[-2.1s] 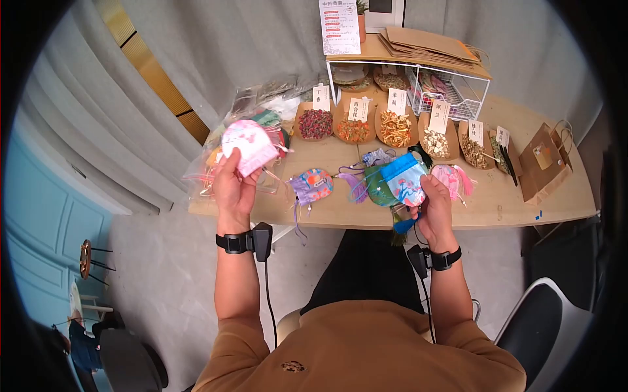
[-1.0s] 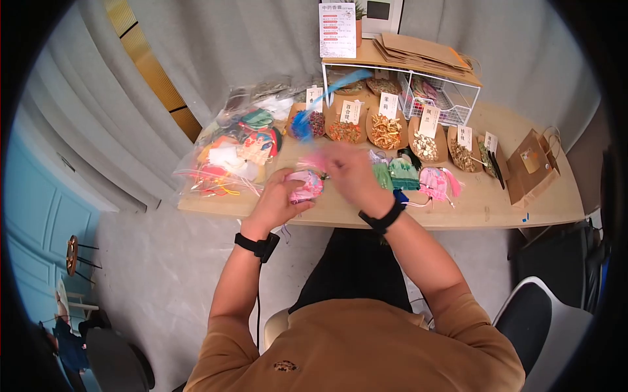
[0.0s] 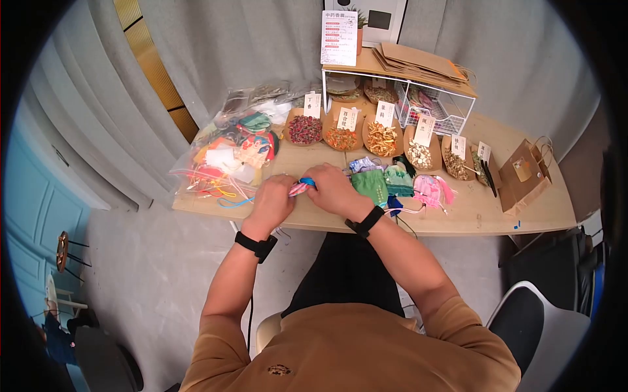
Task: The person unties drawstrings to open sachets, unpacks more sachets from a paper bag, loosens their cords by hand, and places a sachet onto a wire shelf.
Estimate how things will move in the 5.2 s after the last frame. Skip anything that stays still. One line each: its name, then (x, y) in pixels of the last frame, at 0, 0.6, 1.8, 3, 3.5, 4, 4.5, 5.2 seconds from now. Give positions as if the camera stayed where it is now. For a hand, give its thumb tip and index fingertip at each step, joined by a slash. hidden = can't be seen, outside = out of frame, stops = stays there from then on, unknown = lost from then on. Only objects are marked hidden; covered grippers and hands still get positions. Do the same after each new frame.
pink and white sachet: (297, 189) (307, 201) (305, 232) (306, 229) (305, 226) (332, 235) hidden hidden
bright blue floral sachet: (306, 183) (306, 182) (313, 204) (302, 201) (300, 197) (315, 198) hidden hidden
green sachet with olive tassel: (370, 186) (370, 186) (370, 186) (374, 185) (402, 178) (348, 200) (288, 208) (312, 178)
left hand: (290, 196)/(295, 183) (291, 194)/(303, 181) (290, 228)/(293, 217) (304, 208)/(300, 187) (298, 203)/(293, 187) (325, 206)/(336, 193) (281, 209)/(288, 198) (305, 181)/(312, 171)
right hand: (310, 187)/(309, 180) (318, 187)/(322, 179) (325, 214)/(319, 205) (383, 187)/(390, 178) (414, 179)/(410, 172) (357, 202)/(358, 196) (392, 183)/(400, 177) (408, 178)/(411, 174)

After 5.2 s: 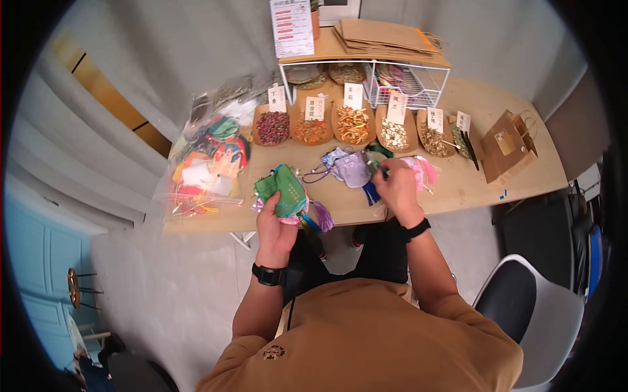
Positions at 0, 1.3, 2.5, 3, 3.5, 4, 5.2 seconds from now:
green sachet with olive tassel: (283, 192) (272, 184) (251, 184) (258, 181) (255, 182) (241, 185) (244, 204)
mint sachet with dark green top: (377, 165) (298, 198) (276, 193) (284, 193) (284, 193) (270, 190) (254, 198)
lavender sachet: (352, 171) (337, 164) (376, 155) (353, 176) (345, 171) (350, 158) (273, 205)
left hand: (277, 193)/(284, 179) (287, 188)/(293, 179) (269, 187)/(276, 176) (276, 189)/(279, 176) (273, 191)/(280, 179) (258, 187)/(268, 175) (266, 206)/(270, 195)
right hand: (381, 170)/(384, 166) (323, 159)/(331, 146) (383, 139)/(380, 137) (349, 154)/(338, 150) (347, 157)/(337, 148) (360, 146)/(351, 140) (340, 178)/(350, 170)

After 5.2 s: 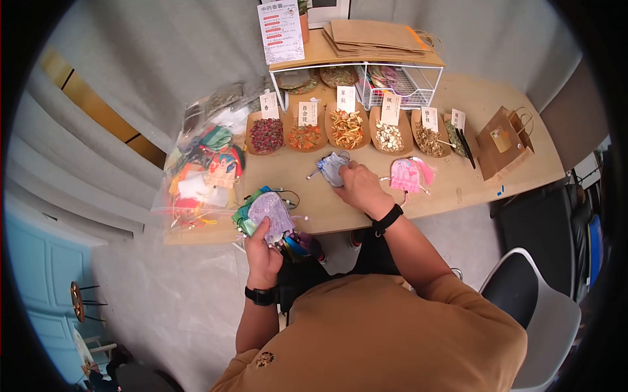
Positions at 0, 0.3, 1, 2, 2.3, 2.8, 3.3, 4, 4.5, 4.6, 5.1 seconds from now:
pale blue-grey sachet: (334, 169) (334, 173) (276, 210) (268, 210) (270, 209) (290, 210) (300, 211) hidden hidden hidden hidden
pink sachet with pink tassel: (407, 174) (407, 174) (407, 174) (414, 168) (423, 171) (328, 222) (313, 224) (306, 225) (309, 220) (306, 216) (279, 194)
left hand: (264, 218)/(267, 206) (262, 215)/(260, 204) (269, 218)/(275, 205) (265, 212)/(276, 207) (268, 210)/(278, 203) (292, 217)/(284, 208) (305, 224)/(300, 211) (308, 224)/(313, 210) (311, 223)/(317, 202) (308, 219)/(315, 198) (281, 193)/(295, 187)
right hand: (336, 185)/(346, 176) (339, 192)/(343, 186) (290, 236)/(290, 226) (403, 189)/(406, 176) (406, 180)/(409, 181) (341, 210)/(331, 205) (320, 216)/(315, 213) (316, 213)/(312, 203) (313, 201)/(307, 193) (312, 197)/(305, 189) (337, 189)/(347, 169)

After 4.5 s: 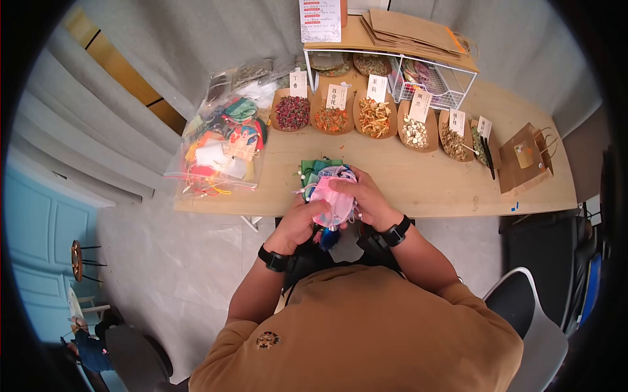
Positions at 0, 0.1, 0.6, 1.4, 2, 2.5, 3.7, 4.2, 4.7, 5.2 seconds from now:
pink sachet with pink tassel: (333, 199) (330, 194) (306, 168) (344, 172) (372, 161) (382, 169) (354, 166) (341, 158) (340, 154) (336, 148)
left hand: (329, 205)/(337, 185) (327, 200)/(336, 180) (302, 171)/(317, 167) (340, 189)/(347, 185) (340, 211)/(342, 213) (332, 197)/(338, 199) (336, 150)/(340, 142) (318, 143)/(329, 139) (317, 146)/(325, 140) (316, 146)/(321, 140)
right hand: (334, 183)/(328, 175) (334, 179)/(327, 170) (361, 175)/(373, 156) (354, 156)/(345, 154) (381, 149)/(373, 141) (385, 153)/(368, 146) (347, 149)/(338, 142) (336, 146)/(338, 146) (339, 144)/(340, 146) (341, 139)/(347, 147)

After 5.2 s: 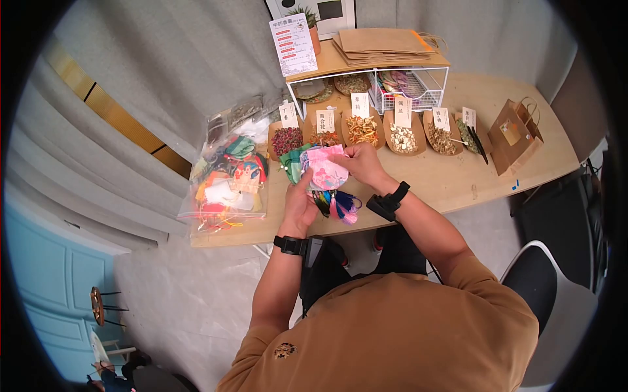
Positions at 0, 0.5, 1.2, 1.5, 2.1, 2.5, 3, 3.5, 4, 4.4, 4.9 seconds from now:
pink sachet with pink tassel: (327, 168) (328, 169) (330, 169) (329, 169) (307, 161) (293, 161) (286, 170) (266, 180) (246, 180) (207, 180) (241, 184)
left hand: (311, 169)/(315, 163) (308, 169)/(315, 163) (297, 167)/(316, 163) (304, 167)/(319, 165) (301, 168)/(309, 161) (289, 168)/(300, 161) (282, 175)/(284, 167) (261, 186)/(259, 178) (239, 188)/(242, 178) (204, 184)/(204, 177) (230, 185)/(223, 183)
right hand: (332, 159)/(339, 165) (327, 162)/(326, 161) (330, 161)/(328, 165) (329, 162)/(328, 165) (326, 181)/(324, 181) (323, 201)/(322, 202) (338, 204)/(343, 209) (340, 199)/(341, 201) stops

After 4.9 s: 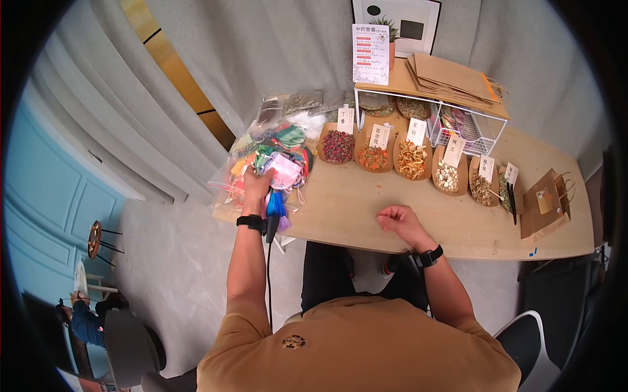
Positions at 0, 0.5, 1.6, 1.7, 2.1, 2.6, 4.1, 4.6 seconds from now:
pink sachet with pink tassel: (283, 171) (267, 162) (280, 146) (281, 144) stops
brown paper bag with handles: (545, 204) (545, 204) (545, 204) (545, 204) (545, 204) (544, 205) (402, 221) (380, 244)
left hand: (271, 170)/(265, 165) (257, 161)/(251, 160) (291, 161)/(282, 142) (291, 164)/(282, 144) (328, 209)/(314, 223) (331, 214)/(320, 227) (377, 244)/(388, 223) (357, 263)/(366, 259)
right hand: (380, 218)/(378, 218) (380, 218)/(378, 218) (382, 218)/(380, 218) (381, 217)/(379, 217) (433, 202)/(434, 199) (558, 202)/(560, 201) (408, 257)/(404, 247) (428, 239)/(435, 227)

